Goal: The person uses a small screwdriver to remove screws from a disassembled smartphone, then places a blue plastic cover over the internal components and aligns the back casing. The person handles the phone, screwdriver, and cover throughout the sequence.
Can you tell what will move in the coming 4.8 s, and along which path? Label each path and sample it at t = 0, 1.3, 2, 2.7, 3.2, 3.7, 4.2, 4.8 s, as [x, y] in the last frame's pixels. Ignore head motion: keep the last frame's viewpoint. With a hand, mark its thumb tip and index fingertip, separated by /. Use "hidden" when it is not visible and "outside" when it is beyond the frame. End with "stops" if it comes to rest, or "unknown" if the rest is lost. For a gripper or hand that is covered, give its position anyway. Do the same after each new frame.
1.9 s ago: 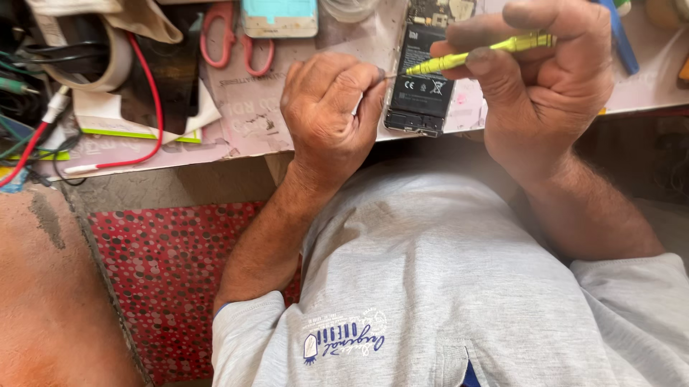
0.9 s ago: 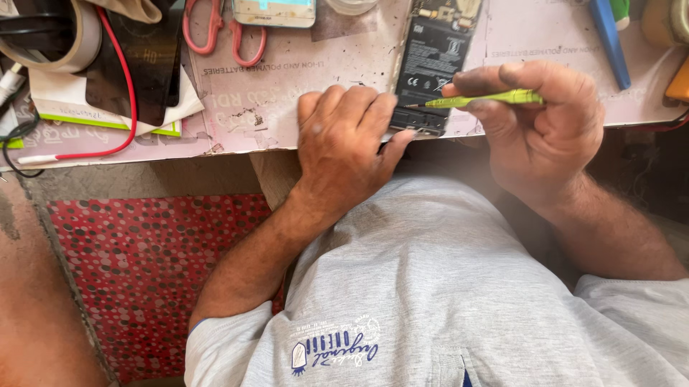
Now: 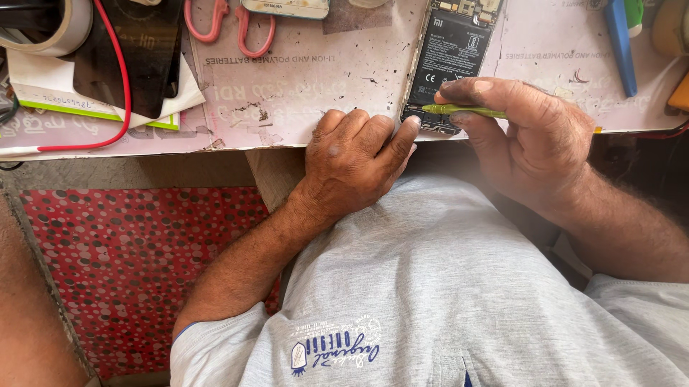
small yellow-green screwdriver: [461, 110] hidden [421, 115] hidden hidden hidden [346, 4] outside
left hand: [411, 144]/[415, 117] [411, 138]/[413, 122] [413, 140]/[414, 120] [434, 146]/[436, 129] [430, 149]/[429, 144] [421, 150]/[413, 147] [423, 144]/[420, 117] [419, 148]/[413, 139]
right hand: [450, 110]/[477, 91] [445, 112]/[433, 88] [431, 111]/[427, 80] [460, 112]/[471, 78] [440, 137]/[447, 103] [426, 129]/[426, 104] [371, 22]/[362, 1] [359, 12]/outside

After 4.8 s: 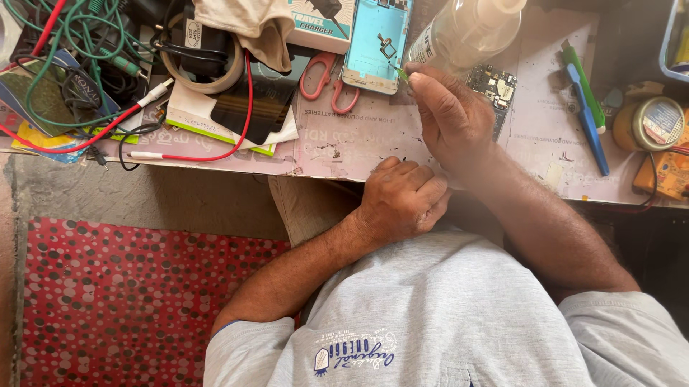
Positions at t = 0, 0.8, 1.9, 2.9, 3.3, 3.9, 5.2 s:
small yellow-green screwdriver: [404, 75] [462, 112] [533, 150] [529, 181] [513, 180] [521, 191] [501, 188]
left hand: [444, 191]/[441, 183] [404, 124]/[394, 108] [453, 138]/[449, 136] [429, 192]/[439, 167] [431, 202]/[440, 175] [427, 182]/[446, 173] [439, 184]/[446, 177]
right hand: [414, 90]/[417, 79] [468, 114]/[488, 101] [535, 154]/[578, 141] [524, 183]/[560, 167] [503, 183]/[539, 169] [510, 193]/[549, 175] [488, 200]/[523, 180]

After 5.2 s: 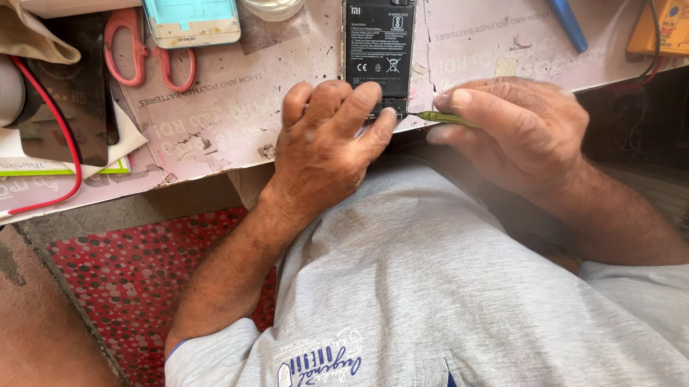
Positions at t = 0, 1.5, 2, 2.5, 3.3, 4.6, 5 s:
small yellow-green screwdriver: [444, 117] hidden hidden [473, 113] [271, 46] [243, 8] [252, 14]
left hand: [383, 126]/[391, 114] [415, 134]/[432, 115] [418, 131]/[434, 112] [412, 121]/[421, 108] [265, 83]/[242, 77] [225, 83]/[158, 67] [230, 87]/[159, 73]
right hand: [436, 135]/[465, 101] [498, 143]/[511, 115] [487, 129]/[491, 100] [473, 113]/[489, 85] [311, 62]/[282, 53] [291, 63]/[251, 49] [287, 68]/[244, 56]

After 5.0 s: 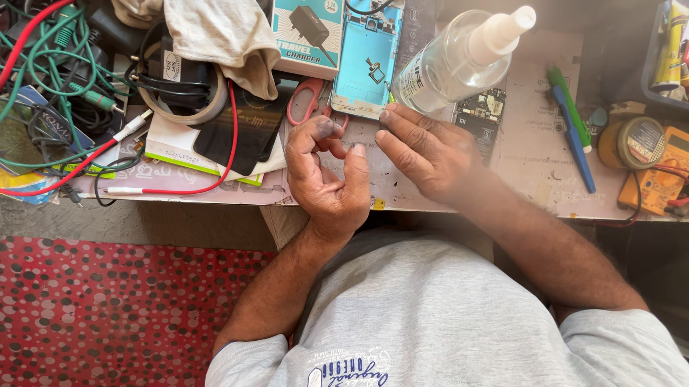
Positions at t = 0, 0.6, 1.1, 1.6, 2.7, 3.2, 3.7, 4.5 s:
small yellow-green screwdriver: [400, 111] [412, 122] [463, 143] [495, 155] [488, 165] [479, 165] [479, 166] [485, 184]
left hand: [357, 149]/[326, 126] [367, 147]/[352, 124] [402, 161]/[394, 141] [405, 160]/[395, 151] [413, 167]/[403, 163] [412, 166]/[402, 166] [410, 164]/[400, 166] [414, 167]/[416, 169]
right hand: [396, 149]/[382, 133] [440, 149]/[437, 136] [495, 137]/[500, 124] [522, 154]/[538, 134] [504, 169]/[527, 143] [492, 163]/[513, 141] [491, 163]/[513, 145] [474, 198]/[517, 173]

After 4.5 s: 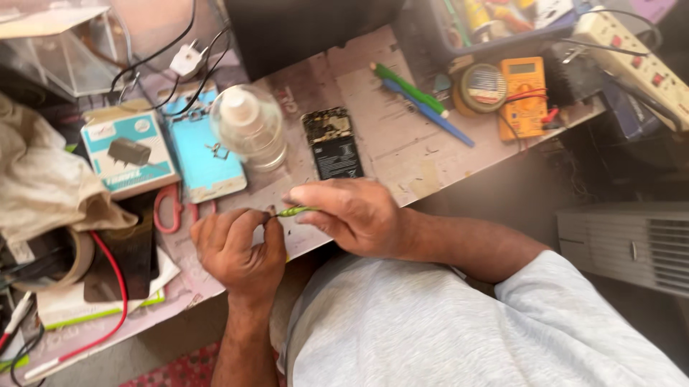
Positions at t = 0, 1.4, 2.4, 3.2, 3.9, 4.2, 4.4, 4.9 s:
small yellow-green screwdriver: [295, 211] [332, 217] [319, 217] [301, 228] [293, 226] [295, 225] stops
left hand: [270, 213]/[265, 217] [304, 235]/[289, 229] [305, 233]/[289, 231] [313, 228]/[299, 203] stops
right hand: [304, 222]/[304, 191] [337, 219]/[333, 197] [319, 220]/[315, 199] [310, 231]/[295, 216] [304, 230]/[290, 220] [307, 222]/[289, 210] stops

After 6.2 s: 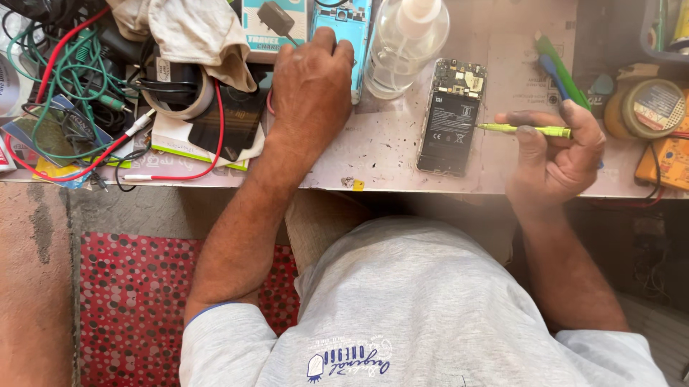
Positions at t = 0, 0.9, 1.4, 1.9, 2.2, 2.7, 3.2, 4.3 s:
small yellow-green screwdriver: [521, 129] [523, 136] [521, 137] [522, 134] [518, 136] [629, 115] [560, 152] [534, 165]
left hand: [333, 67]/[340, 58] [340, 52]/[341, 58] [316, 56]/[326, 57] [321, 62]/[322, 65] [322, 51]/[327, 49] [330, 60]/[338, 66] [330, 65]/[334, 75] [338, 67]/[338, 70]
right hand: [525, 130]/[564, 115] [527, 134]/[568, 121] [528, 138]/[574, 122] [525, 133]/[565, 115] [521, 133]/[559, 117] [662, 115]/[675, 113] [576, 146]/[625, 129] [538, 162]/[579, 150]

